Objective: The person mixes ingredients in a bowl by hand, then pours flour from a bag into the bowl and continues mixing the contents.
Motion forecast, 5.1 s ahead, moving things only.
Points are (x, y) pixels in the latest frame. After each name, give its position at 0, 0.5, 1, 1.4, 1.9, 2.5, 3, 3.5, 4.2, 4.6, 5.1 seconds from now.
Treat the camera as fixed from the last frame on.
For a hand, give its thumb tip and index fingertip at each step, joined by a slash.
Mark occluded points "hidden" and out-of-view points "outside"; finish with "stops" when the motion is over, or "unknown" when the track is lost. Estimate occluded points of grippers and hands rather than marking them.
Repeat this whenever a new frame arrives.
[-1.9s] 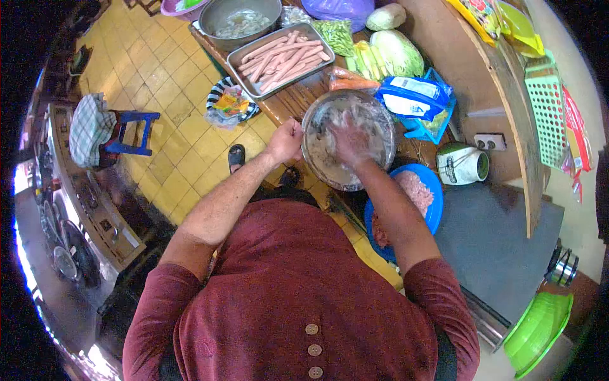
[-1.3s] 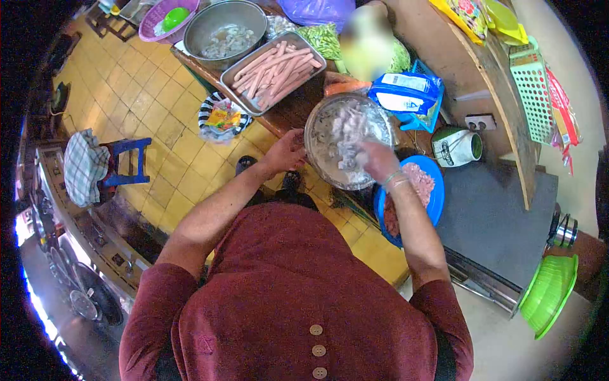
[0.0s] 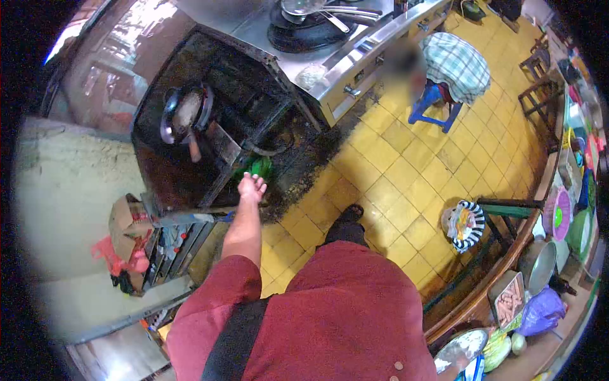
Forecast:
heap of flour-coated food pieces: (463, 351) (463, 351) (463, 351) (467, 344) (477, 353) (467, 346) (468, 340) (466, 342) (467, 345) (466, 349) (473, 357)
left hand: (248, 169)/(253, 170) (246, 155)/(248, 154) (363, 167)/(371, 176) (479, 309)/(476, 306) (463, 328)/(466, 322) (464, 334)/(465, 329) (459, 331)/(471, 324) (465, 338)/(477, 325) (464, 332)/(476, 324) (468, 337)/(478, 328) (462, 329)/(475, 323)
right hand: (464, 346)/(468, 347) (440, 355)/(446, 354) (451, 357)/(459, 360) (454, 350)/(467, 351) (466, 361)/(468, 361) (456, 354)/(456, 353) (464, 339)/(473, 339) (478, 339)/(476, 340) (476, 339)/(472, 341) (456, 341)/(465, 341) (470, 364)/(474, 360)

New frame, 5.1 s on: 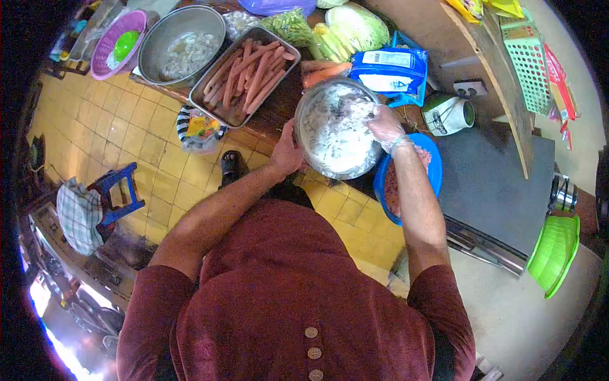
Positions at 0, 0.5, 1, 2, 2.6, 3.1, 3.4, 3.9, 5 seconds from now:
heap of flour-coated food pieces: (344, 120) (335, 124) (345, 126) (337, 122) (346, 117) (334, 116) (331, 112) (345, 118) (330, 123)
right hand: (359, 120)/(353, 105) (338, 159)/(346, 124) (361, 130)/(358, 115) (339, 131)/(343, 114) (384, 126)/(374, 110) (325, 152)/(355, 121) (335, 129)/(351, 120) (377, 132)/(374, 116) (340, 138)/(336, 116)

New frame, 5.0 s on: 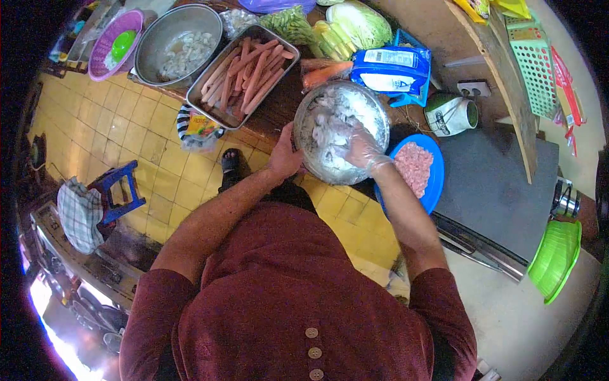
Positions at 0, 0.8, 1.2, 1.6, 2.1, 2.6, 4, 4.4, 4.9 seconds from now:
heap of flour-coated food pieces: (330, 124) (321, 126) (349, 124) (336, 129) (349, 121) (327, 121) (328, 119) (343, 129) (352, 118)
right hand: (340, 139)/(336, 116) (324, 141)/(330, 124) (367, 128)/(364, 115) (345, 151)/(347, 124) (370, 123)/(368, 112) (319, 135)/(315, 123) (321, 120)/(323, 101) (352, 152)/(350, 125) (359, 125)/(359, 107)

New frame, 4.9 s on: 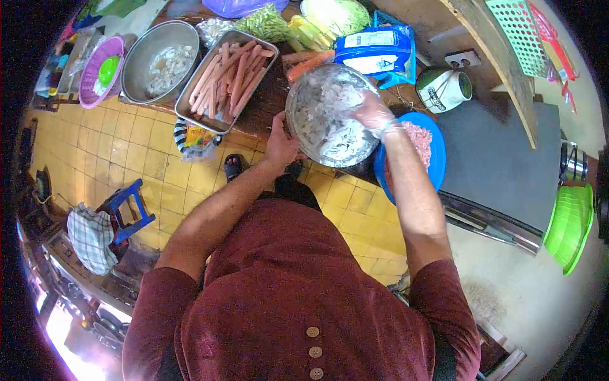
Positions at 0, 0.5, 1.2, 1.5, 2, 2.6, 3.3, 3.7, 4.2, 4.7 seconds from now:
heap of flour-coated food pieces: (339, 105) (335, 109) (333, 109) (329, 107) (321, 100) (323, 102) stops
right hand: (347, 110)/(344, 93) (354, 110)/(356, 90) (353, 101)/(349, 90) (363, 99)/(356, 88) (315, 124)/(328, 103) (349, 95)/(351, 86) (335, 121)/(331, 102) (364, 104)/(359, 92) (355, 106)/(351, 97) (339, 97)/(336, 83)

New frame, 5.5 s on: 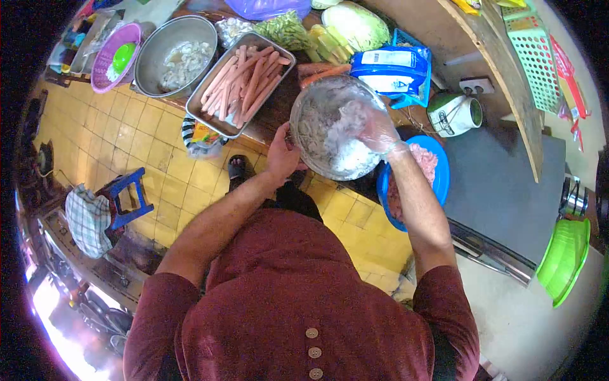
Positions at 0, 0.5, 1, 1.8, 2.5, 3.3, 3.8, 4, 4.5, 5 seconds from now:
heap of flour-coated food pieces: (335, 122) (331, 124) (335, 118) (333, 110) (334, 119) (336, 122) (328, 114) (323, 116) (328, 119) (313, 128)
right hand: (344, 131)/(345, 107) (348, 137)/(355, 115) (355, 115)/(353, 102) (318, 131)/(329, 102) (366, 116)/(365, 110) (354, 127)/(351, 110) (349, 107)/(350, 95) (328, 133)/(337, 113) (354, 123)/(348, 113) (318, 142)/(319, 119)

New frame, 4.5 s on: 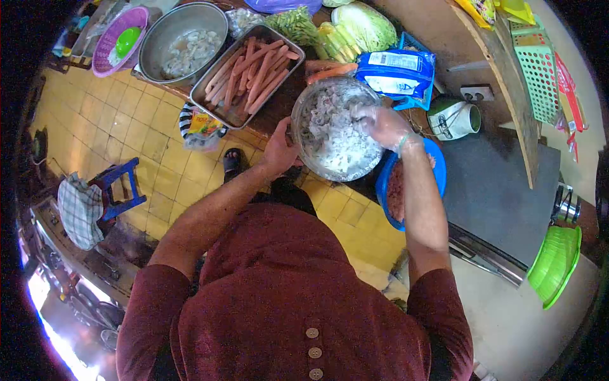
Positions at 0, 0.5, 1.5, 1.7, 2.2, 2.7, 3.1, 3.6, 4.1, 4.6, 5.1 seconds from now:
heap of flour-coated food pieces: (334, 116) (318, 124) (323, 116) (334, 114) (335, 111) (335, 110) (337, 113) (332, 111) stops
right hand: (360, 122)/(354, 111) (323, 138)/(325, 115) (327, 142)/(339, 109) (346, 119)/(353, 101) (363, 129)/(371, 118) (322, 138)/(331, 132) (368, 117)/(365, 104) (316, 143)/(329, 145) (309, 147)/(319, 143) (365, 115)/(362, 106) (342, 127)/(354, 113)

